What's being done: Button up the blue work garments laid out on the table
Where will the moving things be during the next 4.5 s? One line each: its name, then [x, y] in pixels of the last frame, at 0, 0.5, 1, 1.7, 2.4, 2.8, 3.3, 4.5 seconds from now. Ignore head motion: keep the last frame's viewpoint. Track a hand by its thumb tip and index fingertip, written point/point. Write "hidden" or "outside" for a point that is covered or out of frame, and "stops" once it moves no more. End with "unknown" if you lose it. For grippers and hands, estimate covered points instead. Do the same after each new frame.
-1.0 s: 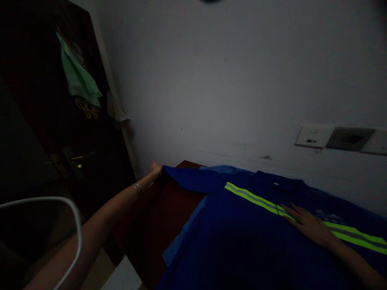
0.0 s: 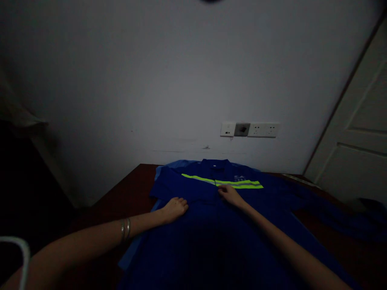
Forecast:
left hand: [184, 209]/[184, 211] [173, 204]/[173, 206] [185, 183]/[187, 181] [184, 187]/[180, 170] [163, 173]/[170, 166] [162, 170]/[165, 166] [166, 169]/[167, 168] [168, 176]/[170, 177]
right hand: [220, 191]/[216, 189] [212, 188]/[210, 185] [196, 168]/[196, 165] [186, 159]/[185, 156] [190, 168]/[190, 167] [190, 164]/[188, 167] [194, 162]/[191, 164] [270, 180]/[269, 178]

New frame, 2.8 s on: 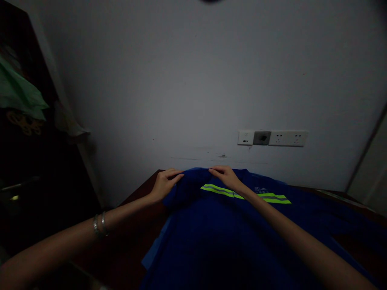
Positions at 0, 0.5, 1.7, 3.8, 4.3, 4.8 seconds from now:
dark blue work jacket with reflective stripe: [229, 230] [229, 231] [235, 234] [234, 214] stops
left hand: [183, 176]/[185, 172] [187, 175]/[188, 174] [186, 182]/[188, 183] [199, 172]/[200, 174] [200, 177]/[202, 178] [202, 169]/[203, 171]
right hand: [209, 171]/[206, 174] [212, 170]/[210, 172] [299, 194]/[297, 192] [303, 237]/[296, 224] [319, 264]/[303, 240] [320, 262]/[303, 239]

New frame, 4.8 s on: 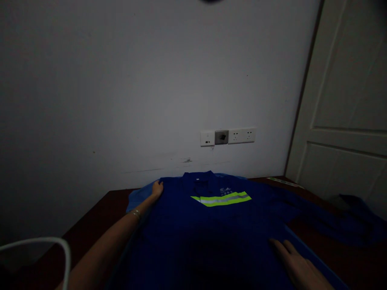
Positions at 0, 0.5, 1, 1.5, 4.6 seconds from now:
dark blue work jacket with reflective stripe: [203, 230] [205, 235] [201, 245] [200, 250] [216, 237]
left hand: [165, 183]/[167, 183] [155, 192]/[152, 195] unknown
right hand: [286, 265]/[269, 240] [287, 257]/[270, 240] [228, 284]/[219, 277] outside [356, 157]/[346, 157]

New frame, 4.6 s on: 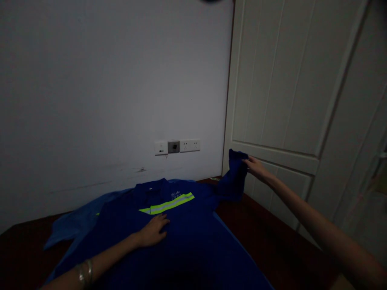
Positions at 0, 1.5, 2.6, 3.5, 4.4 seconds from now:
dark blue work jacket with reflective stripe: [160, 240] [149, 280] [150, 269] [145, 266] outside
left hand: [167, 235]/[171, 221] [180, 205]/[186, 200] [155, 139]/[155, 131] [82, 194]/[89, 179] [72, 222]/[80, 208]
right hand: [241, 160]/[239, 160] [202, 244]/[193, 216] [216, 206]/[211, 195] [212, 214]/[203, 212] [82, 206]/[89, 202]

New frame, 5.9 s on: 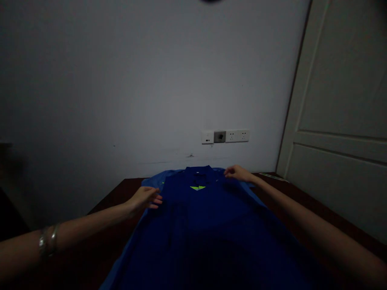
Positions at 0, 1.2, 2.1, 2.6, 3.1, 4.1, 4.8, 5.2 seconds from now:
dark blue work jacket with reflective stripe: [200, 227] [195, 228] [194, 229] [204, 226] [206, 222] [213, 205] stops
left hand: [163, 189]/[161, 193] [170, 187]/[163, 197] [165, 198]/[154, 201] [147, 234]/[140, 240] [156, 207]/[145, 219] [229, 169]/[226, 171] [228, 166]/[229, 166] [218, 170]/[219, 171]
right hand: [225, 176]/[223, 176] [169, 196]/[165, 186] [168, 176]/[169, 176] [236, 189]/[233, 185] [243, 195]/[248, 200] [255, 196]/[254, 201] [260, 203]/[261, 206] [245, 176]/[242, 177]

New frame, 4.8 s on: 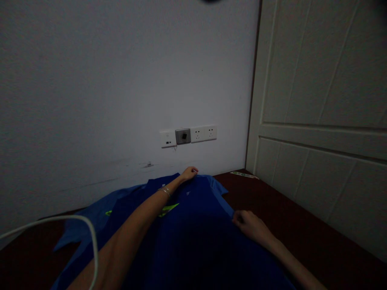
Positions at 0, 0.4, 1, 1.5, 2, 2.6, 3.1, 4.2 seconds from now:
dark blue work jacket with reflective stripe: [178, 235] [178, 232] [177, 232] [177, 234] [177, 233] [172, 233] [167, 256] outside
left hand: [197, 173]/[197, 172] [185, 180]/[187, 181] [185, 181]/[185, 181] [180, 178]/[182, 177] [185, 178]/[184, 178] [200, 204]/[201, 194] outside/[182, 260] outside
right hand: [234, 220]/[235, 224] [215, 185]/[212, 186] [207, 179]/[206, 175] [210, 180]/[207, 177] [204, 174]/[204, 175] [203, 176]/[206, 174] [213, 199]/[217, 198] [221, 214]/[224, 209]

